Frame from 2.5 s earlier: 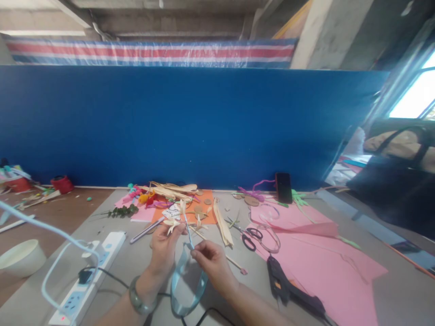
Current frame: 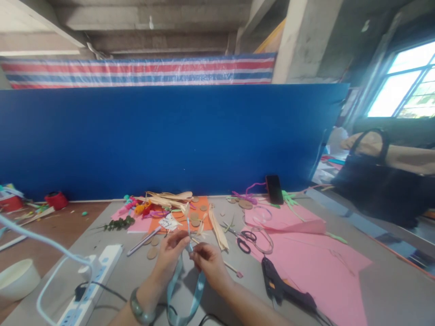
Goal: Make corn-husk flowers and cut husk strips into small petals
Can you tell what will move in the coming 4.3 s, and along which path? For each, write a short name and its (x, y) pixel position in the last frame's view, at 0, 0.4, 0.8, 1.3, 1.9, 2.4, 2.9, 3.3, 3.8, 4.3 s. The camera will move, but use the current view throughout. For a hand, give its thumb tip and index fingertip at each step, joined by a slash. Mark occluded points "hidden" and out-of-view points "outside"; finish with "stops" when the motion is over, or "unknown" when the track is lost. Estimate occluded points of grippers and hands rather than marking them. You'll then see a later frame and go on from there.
corn-husk flower sprig with light blue ribbon: (189, 234) (186, 230) (190, 212) (200, 217) (193, 220) (200, 213) (199, 214) (198, 212) stops
left hand: (188, 237)/(187, 232) (186, 230)/(184, 227) (192, 215)/(191, 214) (197, 218)/(201, 215) (192, 217)/(192, 210) (202, 213)/(202, 205) (197, 208)/(201, 208) (194, 204)/(199, 204) (196, 209)/(201, 205) (200, 212)/(201, 208)
right hand: (189, 252)/(192, 256) (193, 246)/(193, 241) (222, 220)/(223, 211) (207, 200)/(205, 208) (195, 213)/(188, 214) (202, 208)/(201, 206) (202, 208)/(199, 207) (202, 205)/(200, 204) (204, 203)/(204, 206) (203, 205)/(203, 207)

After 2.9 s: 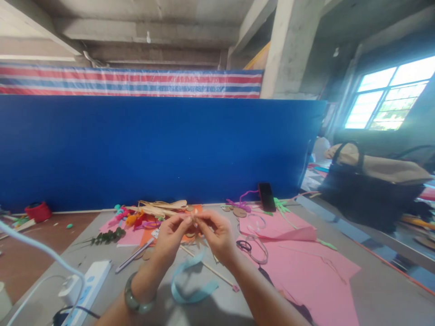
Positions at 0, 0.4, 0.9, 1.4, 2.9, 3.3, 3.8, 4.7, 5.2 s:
corn-husk flower sprig with light blue ribbon: (193, 225) (192, 222) (194, 220) (192, 219) (192, 220) (191, 220) (191, 222) (189, 221) (174, 219)
left hand: (191, 219)/(196, 218) (188, 215)/(193, 214) (191, 219)/(195, 215) (194, 222)/(195, 219) (191, 219)/(191, 219) (188, 217)/(191, 218) (188, 216)/(190, 219) (185, 213)/(185, 219) (164, 205)/(162, 210)
right hand: (196, 219)/(193, 217) (197, 215)/(195, 214) (198, 213)/(199, 216) (197, 215)/(197, 217) (195, 217)/(193, 216) (193, 219)/(191, 219) (193, 218)/(192, 222) (201, 208)/(199, 210) (190, 237)/(183, 245)

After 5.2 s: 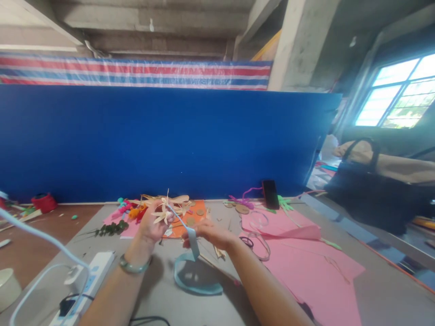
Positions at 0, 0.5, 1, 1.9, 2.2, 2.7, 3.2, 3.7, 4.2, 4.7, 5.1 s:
corn-husk flower sprig with light blue ribbon: (177, 215) (190, 199) (180, 208) (191, 207) (188, 208) (186, 211) (186, 211) (187, 212) (184, 212) (192, 209) (192, 209)
left hand: (167, 200)/(165, 205) (183, 205)/(182, 203) (176, 202)/(175, 203) (195, 219)/(190, 208) (189, 212)/(186, 207) (185, 211)/(183, 212) (185, 213)/(183, 211) (185, 212)/(184, 211) (183, 216)/(182, 217) (186, 213)/(185, 210) (189, 212)/(190, 213)
right hand: (193, 232)/(185, 240) (192, 216)/(189, 222) (189, 225)/(184, 230) (189, 219)/(193, 223) (189, 219)/(193, 223) (185, 223)/(189, 228) (184, 223)/(189, 228) (184, 223)/(188, 229) (183, 226)/(187, 232) (192, 217)/(194, 223) (193, 217)/(195, 222)

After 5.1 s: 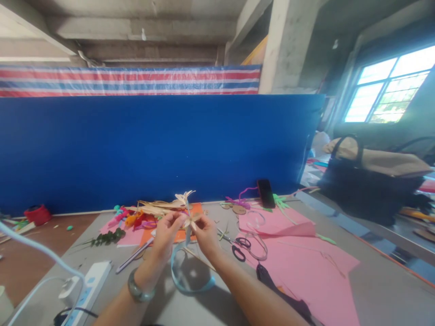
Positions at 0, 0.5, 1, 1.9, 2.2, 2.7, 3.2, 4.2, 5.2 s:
left hand: (184, 216)/(185, 216) (187, 217)/(188, 221) (184, 215)/(185, 216) (184, 214)/(182, 210) (193, 227)/(190, 223) (191, 222)/(190, 222) stops

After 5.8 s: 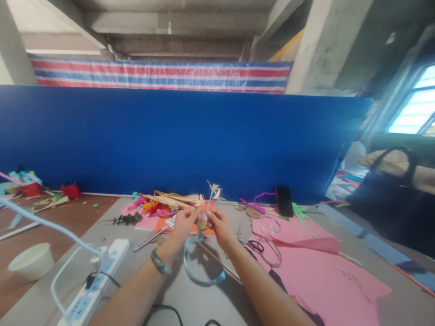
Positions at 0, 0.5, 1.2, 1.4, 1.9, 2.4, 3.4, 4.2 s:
corn-husk flower sprig with light blue ribbon: (207, 205) (184, 215) (143, 227) stops
wide corn husk piece: hidden (223, 233) (223, 233) (223, 233) (201, 219) (186, 211) (166, 209) (212, 211)
narrow corn husk strip: hidden hidden hidden hidden (205, 208) (225, 216) (231, 275) (225, 230)
left hand: (201, 211)/(199, 217) (183, 225)/(182, 227) (138, 229)/(140, 226) (142, 228)/(143, 228) (202, 235)/(197, 239) (194, 229)/(194, 231) (184, 222)/(182, 225) (206, 243)/(202, 249)
right hand: (207, 211)/(206, 214) (189, 223)/(188, 230) unknown

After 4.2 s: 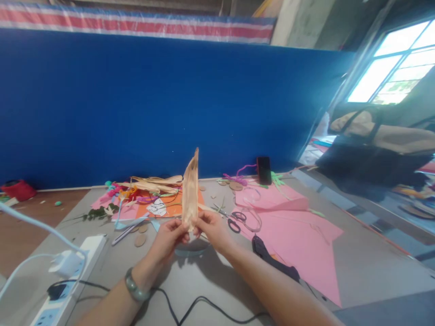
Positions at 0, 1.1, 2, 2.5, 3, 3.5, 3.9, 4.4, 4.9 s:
wide corn husk piece: (190, 192) (187, 201) (195, 197) (205, 199) (202, 208) (189, 260) (180, 265) (166, 262) (164, 271)
left hand: (189, 223)/(186, 230) (191, 225)/(192, 228) (194, 229)/(195, 239) (192, 227)/(191, 237) (185, 221)/(183, 228) (181, 216)/(188, 226) (184, 221)/(183, 224) (181, 219)/(180, 226) (185, 226)/(184, 228)
right hand: (192, 217)/(194, 225) (192, 218)/(194, 225) (189, 223)/(191, 226) (191, 217)/(192, 221) (195, 214)/(194, 215) (192, 229)/(186, 226) (186, 239)/(183, 239) (219, 213)/(218, 212) (231, 222)/(232, 215)

